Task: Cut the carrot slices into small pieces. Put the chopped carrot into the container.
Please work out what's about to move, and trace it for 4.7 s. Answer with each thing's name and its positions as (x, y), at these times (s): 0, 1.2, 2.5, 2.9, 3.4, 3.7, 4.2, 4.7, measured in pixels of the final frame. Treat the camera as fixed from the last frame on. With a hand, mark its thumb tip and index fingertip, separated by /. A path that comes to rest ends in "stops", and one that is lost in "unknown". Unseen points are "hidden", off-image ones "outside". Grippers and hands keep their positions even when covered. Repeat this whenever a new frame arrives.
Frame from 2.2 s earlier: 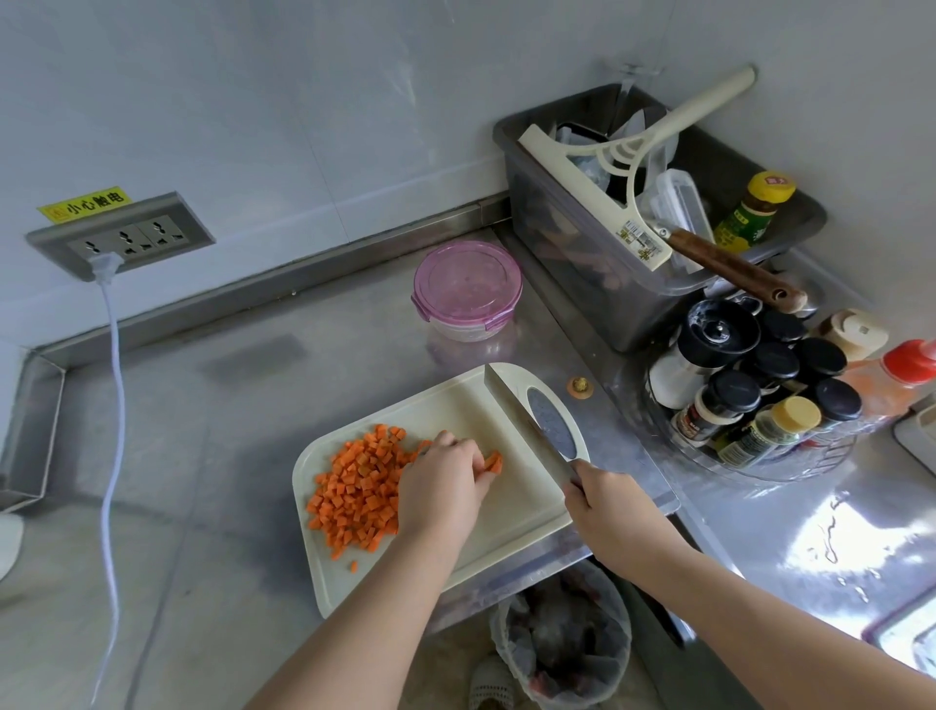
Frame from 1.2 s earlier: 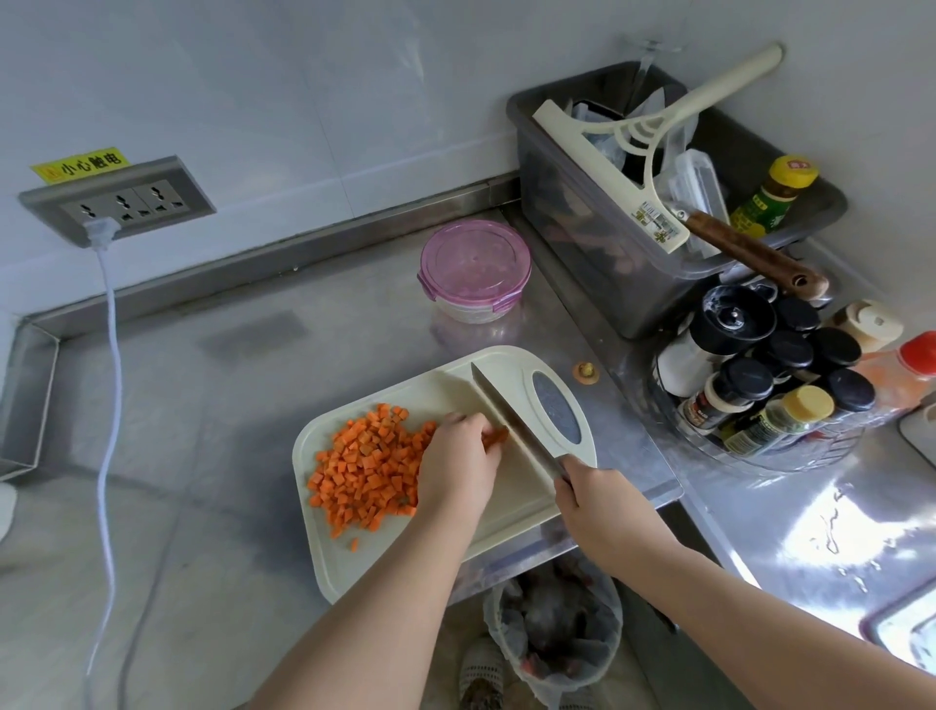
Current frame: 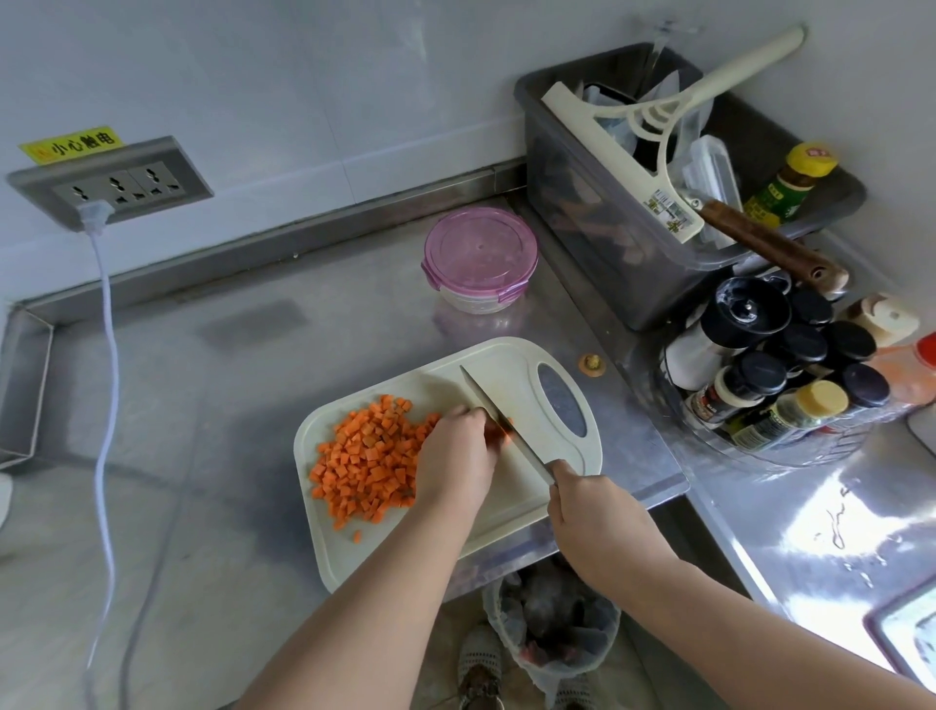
kitchen knife with black handle: (532, 457) (527, 462) (534, 464) (567, 451) (634, 417) (633, 409) (614, 418) (583, 398)
cream cutting board: (445, 461) (445, 461) (445, 461) (445, 461) (445, 461) (444, 455) (428, 463) (404, 475)
pile of diced carrot: (369, 461) (369, 461) (369, 461) (369, 461) (369, 461) (369, 461) (372, 460) (330, 472)
left hand: (507, 422)/(484, 427) (485, 429)/(473, 426) (498, 442)/(505, 440) (417, 368)/(430, 365) (515, 417)/(518, 417) (565, 445)/(567, 413) (585, 478)/(559, 421) (536, 469)/(522, 424)
right hand: (564, 492)/(550, 470) (553, 492)/(541, 472) (614, 517)/(585, 484) (623, 474)/(589, 446) (652, 442)/(660, 470) (652, 436)/(659, 467) (626, 440)/(616, 424) (591, 420)/(606, 385)

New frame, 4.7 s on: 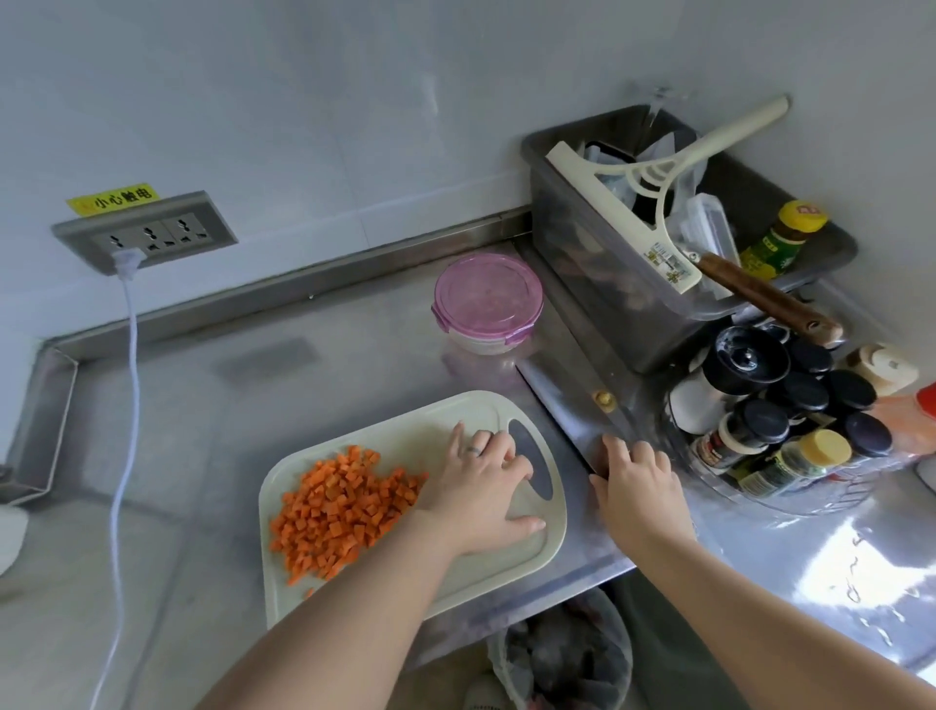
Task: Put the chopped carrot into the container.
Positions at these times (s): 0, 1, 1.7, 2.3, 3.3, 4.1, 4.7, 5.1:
kitchen knife with black handle: (588, 439) hidden (568, 453) stops
purple clip-on lid: (487, 294) (412, 307) (406, 353) (431, 377) (426, 328) (273, 340) (255, 404) (255, 404)
clear round plastic container: (487, 325) (409, 331) (402, 375) (423, 389) (416, 348) (354, 350) stops
pile of diced carrot: (338, 512) (371, 511) (371, 511) (371, 511) (371, 511) (371, 511) (371, 511) (353, 519)
left hand: (542, 512)/(527, 465) (369, 334)/(371, 332) (370, 388)/(376, 400) (371, 322)/(377, 350) (349, 286)/(365, 308) (248, 383)/(248, 370) (264, 519)/(265, 503) (261, 536)/(281, 545)
right hand: (595, 462)/(610, 426) (438, 342)/(431, 352) (438, 371)/(449, 384) (436, 300)/(454, 337) (460, 321)/(453, 332) (394, 355)/(388, 346) (508, 449)/(507, 462) (512, 452)/(514, 458)

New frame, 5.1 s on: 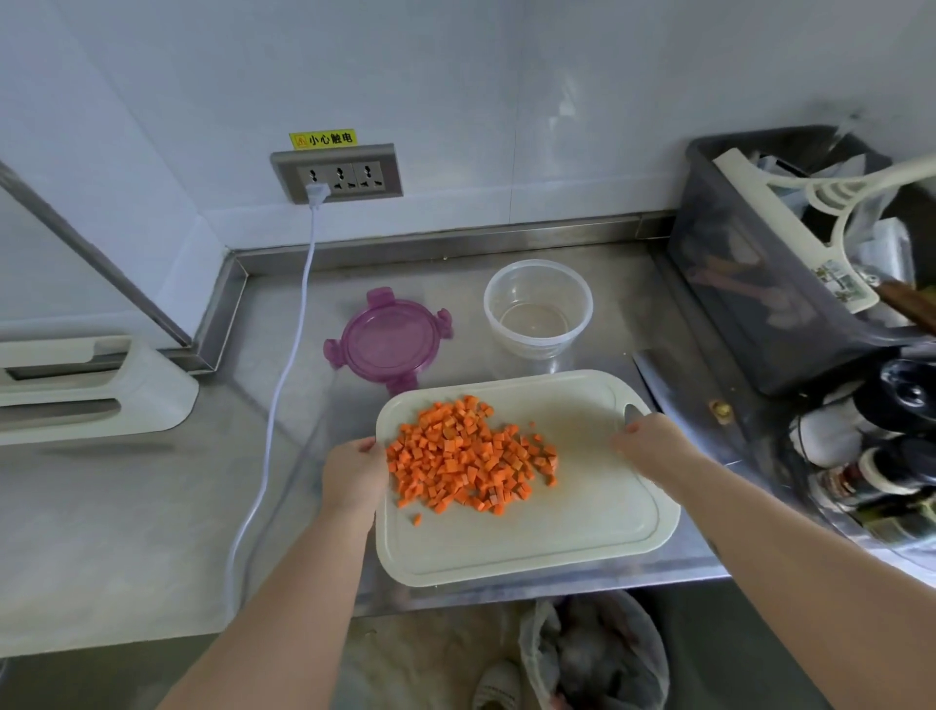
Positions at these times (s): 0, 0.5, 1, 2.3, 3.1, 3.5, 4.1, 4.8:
cream cutting board: (524, 476) (539, 429) (601, 363) (669, 276) (568, 337) (537, 313) (502, 300) (501, 287)
clear round plastic container: (537, 307) (537, 307) (537, 307) (527, 334) (542, 440) stops
pile of diced carrot: (465, 457) (484, 413) (550, 350) (626, 269) (559, 361) (541, 343) (523, 351) (525, 370)
left hand: (382, 451)/(398, 463) (398, 424)/(423, 427) (460, 376)/(482, 369) (511, 365)/(525, 354) (478, 335)/(491, 334) (460, 356)/(481, 323) (452, 363)/(457, 330) (452, 367)/(454, 333)
right hand: (622, 437)/(628, 441) (652, 397)/(643, 386) (686, 427)/(674, 400) (756, 324)/(757, 299) (666, 312)/(635, 294) (622, 265)/(607, 253) (579, 388)/(548, 367) (566, 324)/(540, 303)

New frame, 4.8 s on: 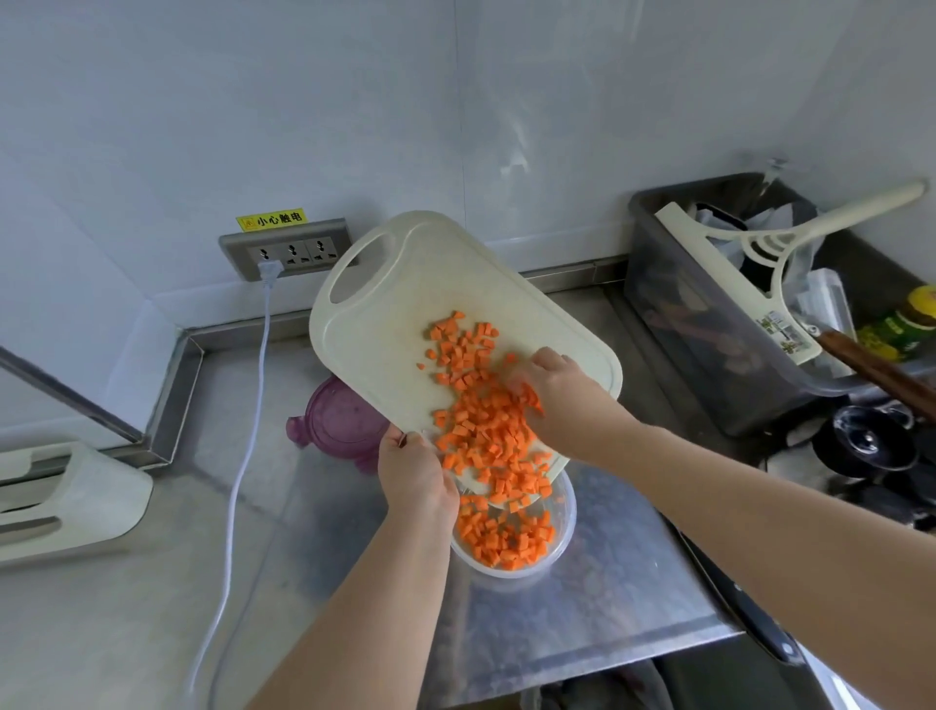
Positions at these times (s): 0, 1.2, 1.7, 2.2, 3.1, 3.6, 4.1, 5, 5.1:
cream cutting board: (462, 354) (466, 352) (470, 349) (467, 336) (475, 335) (480, 339) (466, 343) (478, 336) (489, 333)
pile of diced carrot: (491, 447) (503, 493) (511, 515) (513, 515) (513, 531) stops
left hand: (419, 444)/(418, 407) (430, 437)/(425, 406) (437, 435)/(435, 403) (434, 427)/(430, 395) (439, 426)/(437, 396) (437, 435)/(434, 400) (430, 429)/(430, 396) (450, 412)/(446, 373) (454, 404)/(452, 367)
right hand: (528, 394)/(501, 373) (524, 436)/(506, 420) (534, 399)/(507, 390) (492, 410)/(481, 392) (458, 405)/(441, 404) (480, 473)/(452, 459) (543, 466)/(510, 469) (585, 425)/(587, 378) (594, 396)/(603, 383)

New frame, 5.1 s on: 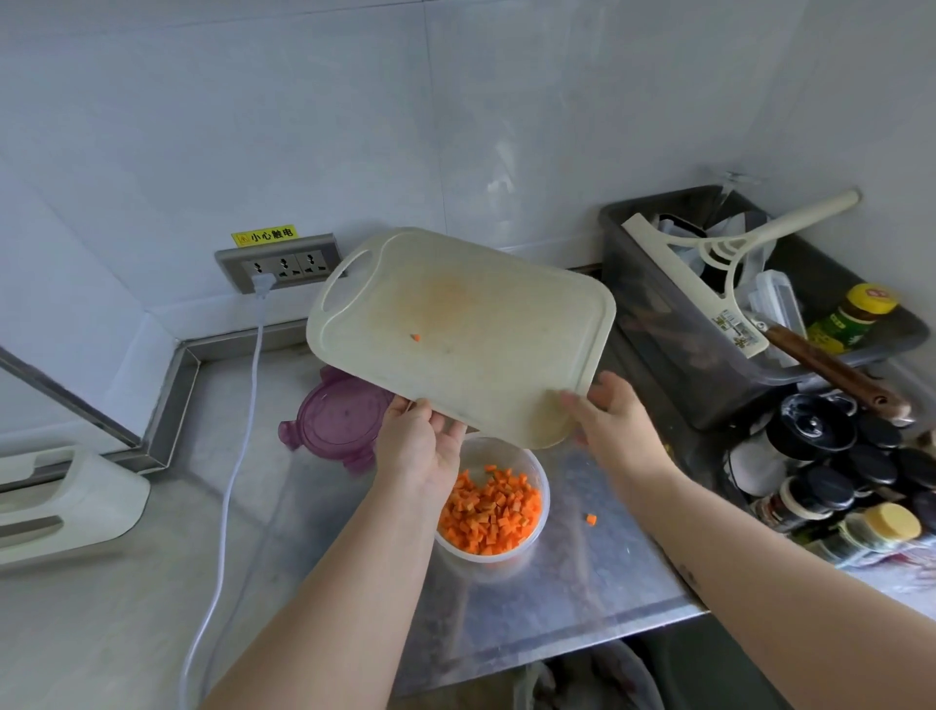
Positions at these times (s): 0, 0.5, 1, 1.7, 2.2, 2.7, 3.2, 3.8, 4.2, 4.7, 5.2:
cream cutting board: (465, 334) (518, 329) (518, 392) (420, 588) (406, 589) stops
purple clip-on lid: (341, 419) (341, 419) (341, 419) (341, 419) (341, 419) (341, 419) (316, 434) (437, 387) (456, 480) (456, 491) (457, 491)
clear round plastic container: (488, 504) (486, 498) (364, 492) (403, 529) (417, 530) (453, 458) (456, 476) (456, 501) stops
pile of diced carrot: (488, 512) (489, 510) (367, 514) (408, 550) (420, 547) (454, 474) (457, 492) (457, 506) stops
left hand: (433, 400)/(432, 366) (428, 497)/(419, 452) (280, 487)/(308, 456) (330, 524)/(351, 503) (349, 535)/(361, 502) (357, 463)/(353, 441) (348, 493)/(352, 459) (333, 342)/(357, 324) (399, 468)/(394, 462) (394, 478)/(378, 472) (394, 471)/(393, 483)
right hand: (561, 390)/(572, 379) (590, 372)/(579, 357) (615, 389)/(602, 406) (543, 551)/(553, 571) (499, 488)/(505, 498) (515, 443)/(503, 442) (521, 457)/(506, 456) (494, 390)/(490, 381) (497, 466)/(506, 461) (499, 472)/(534, 468) (498, 475)/(526, 503)

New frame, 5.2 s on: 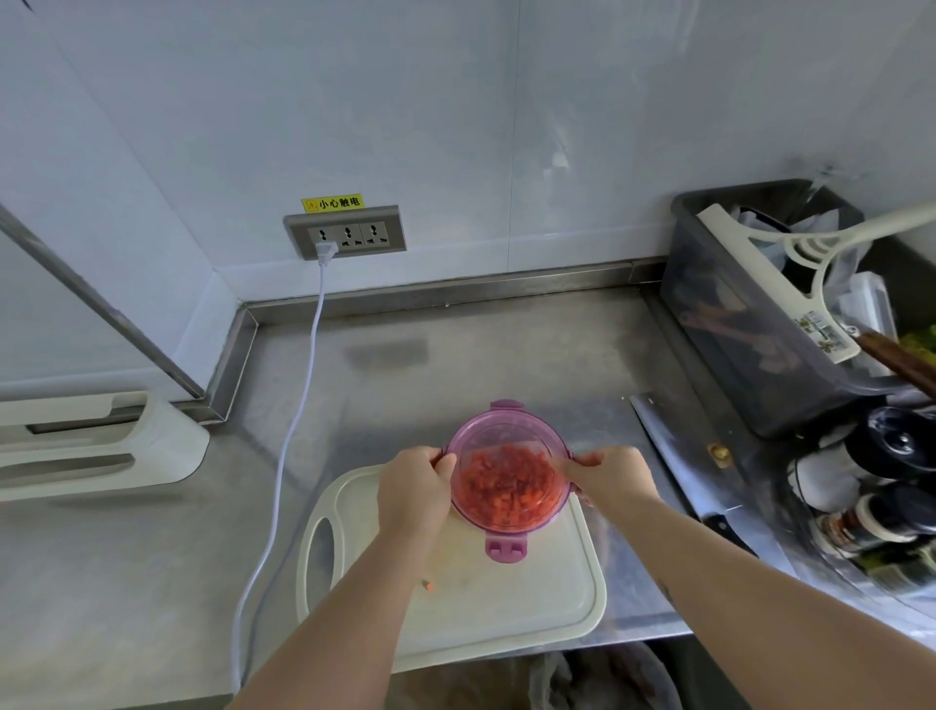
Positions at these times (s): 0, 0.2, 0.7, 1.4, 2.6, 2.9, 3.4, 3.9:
kitchen knife with black handle: (705, 498) (705, 498) (705, 498) (705, 498) (705, 498) (705, 498) (705, 498) (735, 485)
purple clip-on lid: (507, 471) (509, 472) (515, 473) (502, 423) (490, 376) stops
clear round plastic container: (507, 486) (509, 483) (515, 484) (502, 433) (493, 399) stops
pile of diced carrot: (507, 487) (514, 488) (523, 488) (501, 435) (494, 398) stops
left hand: (445, 446)/(442, 458) (492, 470)/(462, 415) (516, 545)/(503, 448) (449, 429)/(461, 413) (502, 545)/(504, 537) (606, 524)/(604, 528) (654, 506)/(642, 464) (589, 476)/(603, 454)
right hand: (548, 461)/(575, 492) (536, 441)/(554, 397) (504, 433)/(497, 399) (550, 439)/(554, 409) (599, 563)/(574, 531) (666, 542)/(644, 513) (731, 523)/(717, 492) (688, 527)/(682, 484)

